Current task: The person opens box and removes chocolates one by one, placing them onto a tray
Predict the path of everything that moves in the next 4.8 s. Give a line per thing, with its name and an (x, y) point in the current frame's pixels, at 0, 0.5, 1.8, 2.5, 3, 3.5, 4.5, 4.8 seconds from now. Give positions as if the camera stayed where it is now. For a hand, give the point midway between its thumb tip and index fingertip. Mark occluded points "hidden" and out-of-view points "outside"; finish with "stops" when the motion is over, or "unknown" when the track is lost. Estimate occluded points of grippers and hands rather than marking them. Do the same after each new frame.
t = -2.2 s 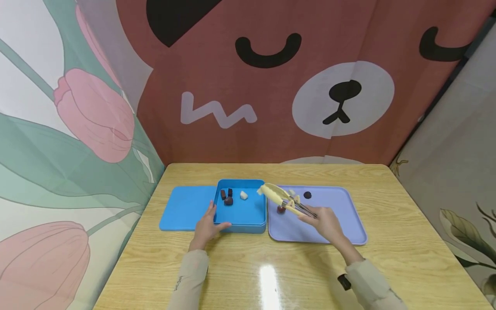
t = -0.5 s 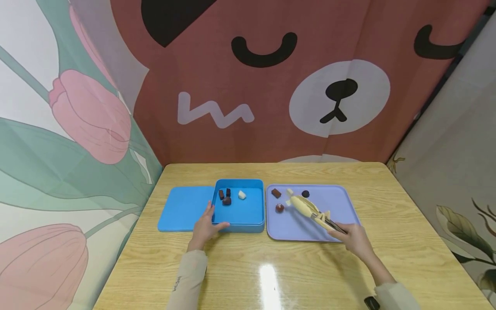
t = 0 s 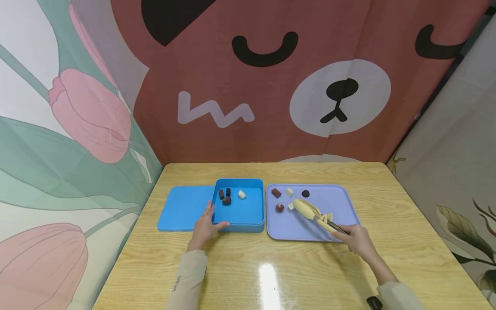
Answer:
yellow-tipped metal tongs: (316, 216) (315, 216) (316, 215) (312, 211) (303, 206) (298, 205) (285, 200) (278, 199)
right hand: (334, 230) (333, 228) (333, 228) (330, 224) (321, 219) (316, 216) (303, 211) (296, 209)

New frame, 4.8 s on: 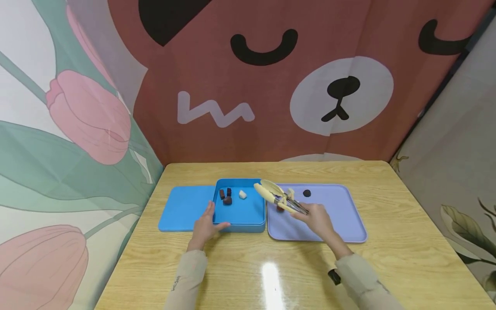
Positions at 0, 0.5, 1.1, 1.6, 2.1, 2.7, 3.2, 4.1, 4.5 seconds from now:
yellow-tipped metal tongs: (278, 199) (268, 197) (255, 198) (247, 196) (243, 196) (241, 195) stops
right hand: (296, 210) (284, 209) (271, 210) (264, 210) (260, 208) (258, 207) (255, 207) (252, 205) (251, 204)

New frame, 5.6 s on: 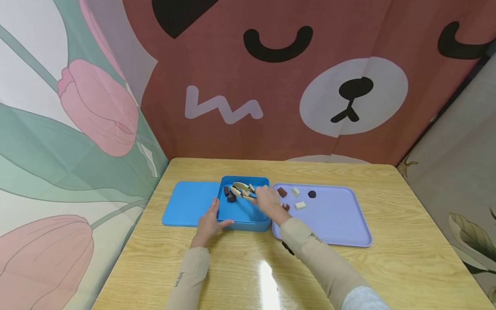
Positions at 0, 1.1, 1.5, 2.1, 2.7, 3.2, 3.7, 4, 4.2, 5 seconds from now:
yellow-tipped metal tongs: (246, 192) (253, 190) (257, 191) (270, 192) (288, 197) (303, 202) (320, 208) (327, 212) (331, 214) (339, 220)
dark square chocolate: (232, 189) (236, 185) (239, 185) (250, 184) (266, 186) (279, 190) (297, 193) (304, 197) (309, 199) (316, 206)
right hand: (257, 202) (268, 204) (272, 204) (285, 204) (305, 209) (321, 216) (339, 223) (346, 227) (351, 231) (358, 236)

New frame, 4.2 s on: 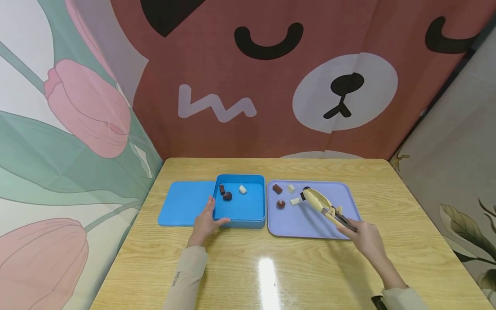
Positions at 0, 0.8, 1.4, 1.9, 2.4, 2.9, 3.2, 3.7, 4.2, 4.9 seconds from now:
yellow-tipped metal tongs: (325, 209) (333, 215) (331, 215) (331, 214) (332, 213) (332, 214) (332, 214) (330, 211) (320, 207) (300, 203)
dark square chocolate: (303, 195) (310, 201) (307, 202) (309, 202) stops
right hand: (344, 225) (352, 230) (349, 230) (347, 230) (348, 231) (349, 234) (349, 233) (347, 227) (337, 221) (318, 216)

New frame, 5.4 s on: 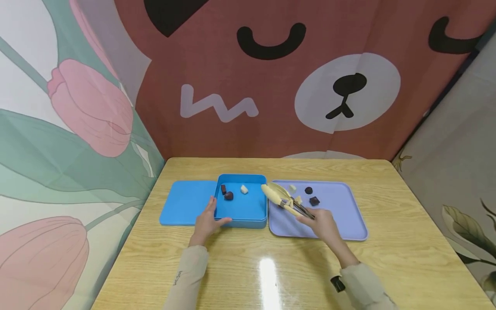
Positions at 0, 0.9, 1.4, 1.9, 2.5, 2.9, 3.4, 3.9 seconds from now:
yellow-tipped metal tongs: (285, 201) (262, 197) (253, 193) (246, 191) (241, 191) (238, 190) (236, 191) (234, 192)
right hand: (303, 213) (279, 212) (270, 208) (262, 204) (255, 201) (251, 201) (247, 200) (245, 202)

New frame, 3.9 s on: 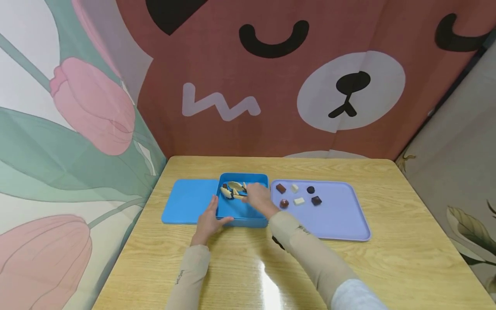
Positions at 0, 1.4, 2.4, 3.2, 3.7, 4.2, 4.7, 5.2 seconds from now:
yellow-tipped metal tongs: (236, 191) (237, 190) (246, 194) (260, 198) (270, 201) (283, 205) (294, 210) (302, 218)
brown rectangular chocolate: (225, 186) (223, 185) (228, 184) (238, 185) (246, 187) (259, 189) (272, 193) (279, 201)
right hand: (247, 201) (249, 201) (263, 207) (277, 213) (287, 211) (300, 217) (312, 221) (322, 229)

